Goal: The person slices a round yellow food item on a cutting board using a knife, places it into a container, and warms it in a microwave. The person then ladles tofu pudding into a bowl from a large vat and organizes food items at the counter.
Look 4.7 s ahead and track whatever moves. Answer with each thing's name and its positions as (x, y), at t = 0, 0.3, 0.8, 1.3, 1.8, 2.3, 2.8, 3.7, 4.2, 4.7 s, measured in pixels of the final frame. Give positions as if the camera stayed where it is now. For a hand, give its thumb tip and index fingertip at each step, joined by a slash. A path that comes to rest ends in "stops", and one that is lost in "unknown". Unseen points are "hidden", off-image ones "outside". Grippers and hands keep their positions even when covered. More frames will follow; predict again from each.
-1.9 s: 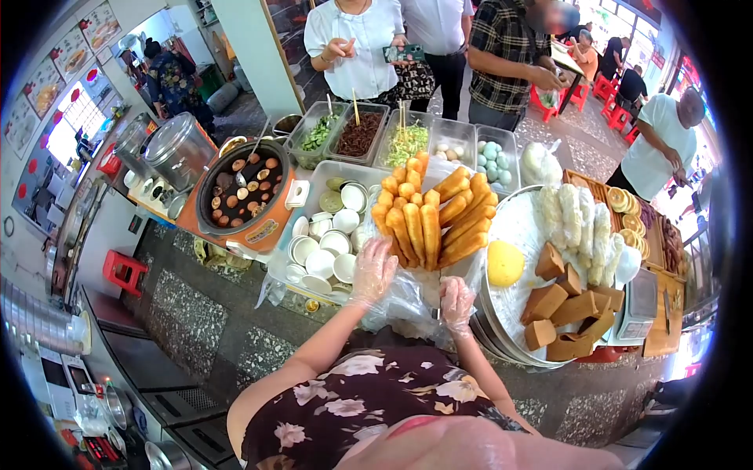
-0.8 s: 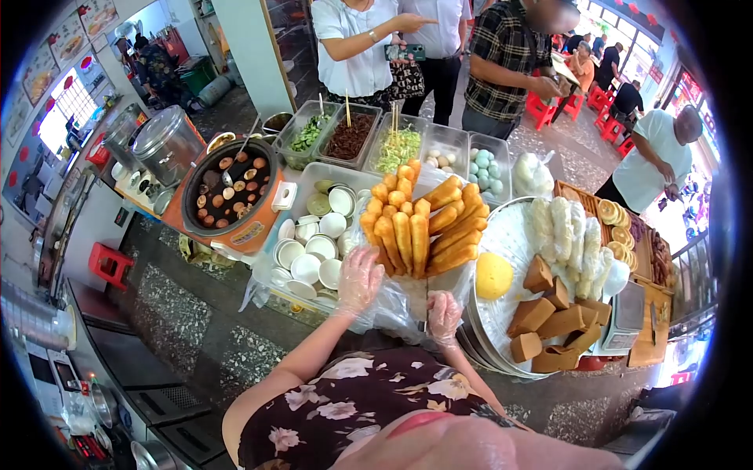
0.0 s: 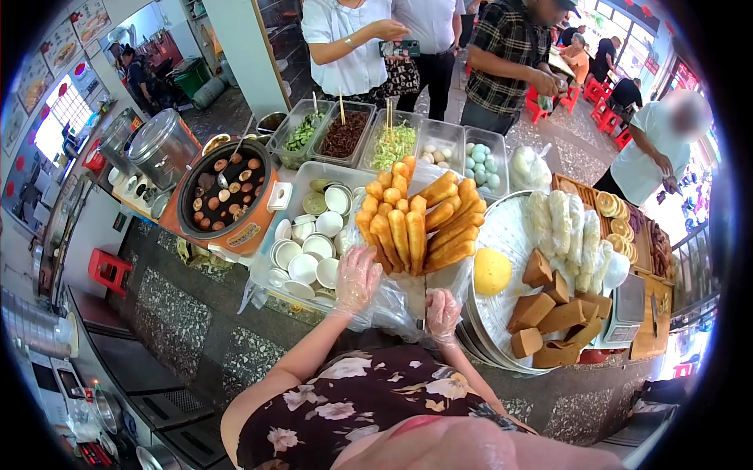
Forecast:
clear plastic sheet: (387, 308) (387, 308) (387, 308) (387, 308) (387, 308) (385, 305) (378, 303) (371, 310) (362, 303) (370, 300)
left hand: (379, 268)/(373, 252) (378, 269)/(370, 251) (375, 268)/(364, 248) (373, 266)/(364, 245) (362, 269)/(360, 242) (356, 269)/(341, 242) (351, 266)/(341, 248) (332, 283)/(344, 281) (334, 285)/(342, 281) (347, 299)/(349, 292)
right hand: (438, 292)/(429, 296) (440, 294)/(431, 299) (433, 295)/(432, 296) (434, 295)/(433, 299) (434, 296)/(433, 300) (434, 295)/(433, 298) (435, 294)/(434, 297) (434, 296)/(431, 303) (416, 301)/(417, 302) (430, 313)/(432, 314)

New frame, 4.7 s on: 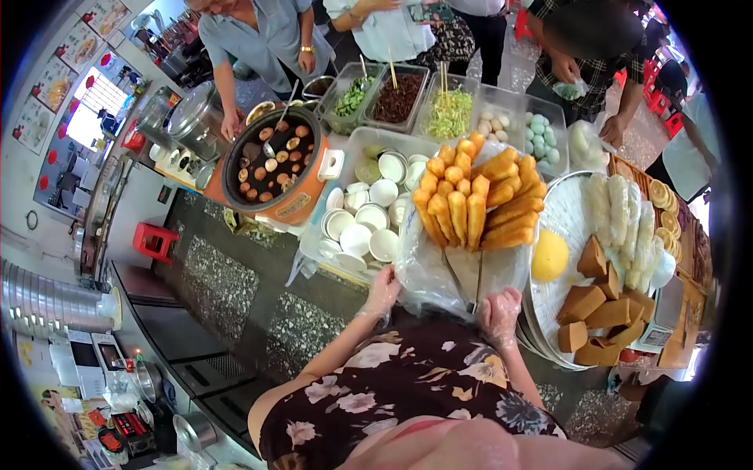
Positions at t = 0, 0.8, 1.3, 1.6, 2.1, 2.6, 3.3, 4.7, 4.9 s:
metal tongs: (467, 286) (467, 286) (467, 286) (467, 286) (473, 279) (481, 293) (482, 288) (474, 286) (475, 287)
clear plastic sheet: (426, 282) (418, 266) stops
left hand: (401, 275)/(402, 268) (434, 230)/(423, 210) (434, 228)/(422, 209) (434, 228)/(422, 210) (461, 273)/(460, 248) (470, 297)/(479, 275) (464, 290)/(481, 273) (469, 294)/(478, 272) (471, 297)/(477, 269)
right hand: (485, 298)/(487, 299) (483, 299)/(491, 305) (472, 311)/(491, 307) (473, 303)/(484, 301) (465, 289)/(473, 291) (473, 289)/(476, 274) stops

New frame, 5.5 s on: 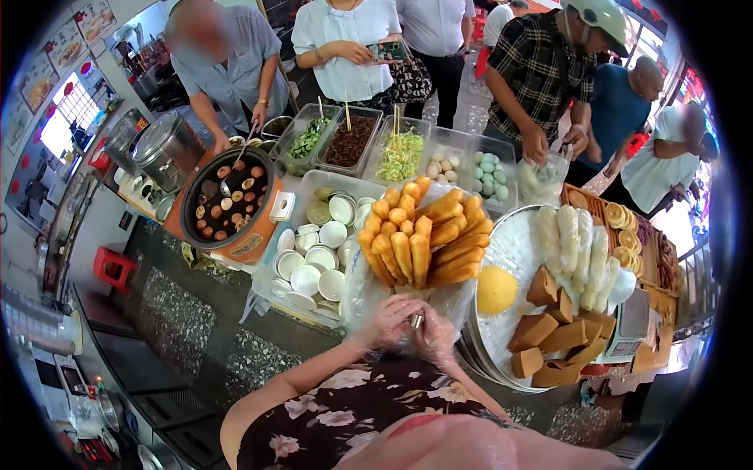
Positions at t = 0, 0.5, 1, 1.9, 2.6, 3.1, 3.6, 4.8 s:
left hand: (408, 322)/(420, 305) (407, 307)/(407, 288) (407, 307)/(406, 290) (410, 310)/(411, 299) (412, 309)/(416, 301) (408, 313)/(412, 306) (412, 315)/(415, 307) (419, 327)/(432, 314)
right hand: (419, 320)/(422, 307) (416, 328)/(418, 314) (419, 329)/(420, 316) (420, 323)/(419, 310) (421, 325)/(425, 314) (424, 329)/(427, 316) (422, 333)/(428, 319) (431, 349)/(446, 348)

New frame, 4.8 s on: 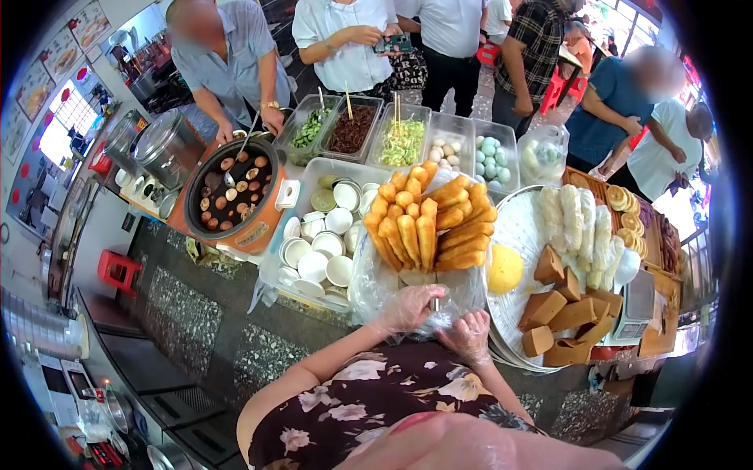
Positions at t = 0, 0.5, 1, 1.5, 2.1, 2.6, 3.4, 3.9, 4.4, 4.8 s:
right hand: (442, 329)/(457, 327) (456, 338)/(460, 330) (463, 321)/(468, 315) (421, 308)/(431, 286) (450, 333)/(463, 332) (455, 331)/(457, 322) (425, 311)/(443, 282) (421, 307)/(435, 284) stops

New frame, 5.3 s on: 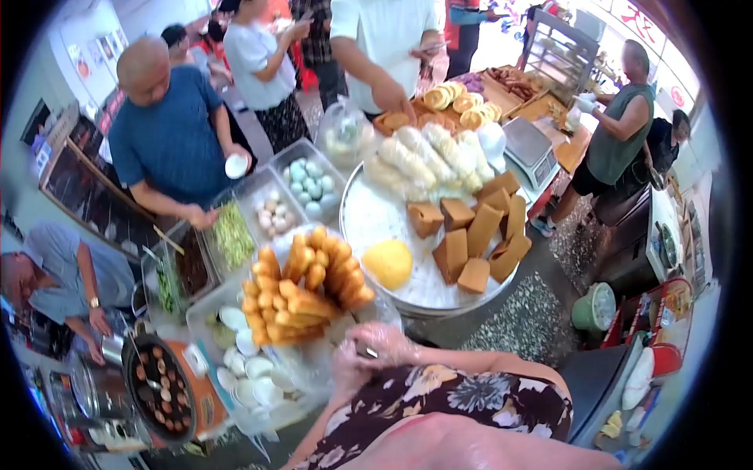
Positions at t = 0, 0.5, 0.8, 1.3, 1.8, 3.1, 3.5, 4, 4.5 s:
left hand: (373, 356)/(368, 343) (358, 337)/(364, 320) (461, 234)/(452, 212) (419, 175)/(392, 179) (413, 178)/(384, 189) (501, 131)/(489, 122) stops
right hand: (357, 359)/(351, 335) (516, 257)/(496, 257) (561, 228)/(553, 230) (548, 200)/(544, 204) (521, 165)/(517, 170) (519, 117)/(511, 102) (496, 128)/(486, 120) stops

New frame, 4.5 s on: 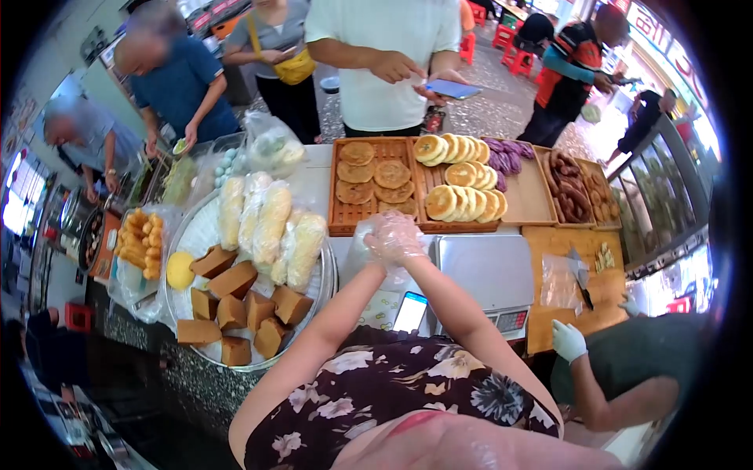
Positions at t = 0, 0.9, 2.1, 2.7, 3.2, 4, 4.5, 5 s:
left hand: (414, 244)/(413, 222) (410, 246)/(408, 225) (385, 275)/(386, 252) (384, 277)/(385, 254) (384, 277)/(385, 253) (209, 181)/(211, 176) (228, 192)/(229, 185) (326, 297)/(322, 279)
right hand: (372, 238)/(379, 226) (369, 241)/(372, 228) (361, 232)/(376, 226) (361, 233)/(374, 225) (362, 233)/(375, 225) (358, 211)/(362, 205) (347, 221)/(361, 223) (347, 223)/(361, 224)

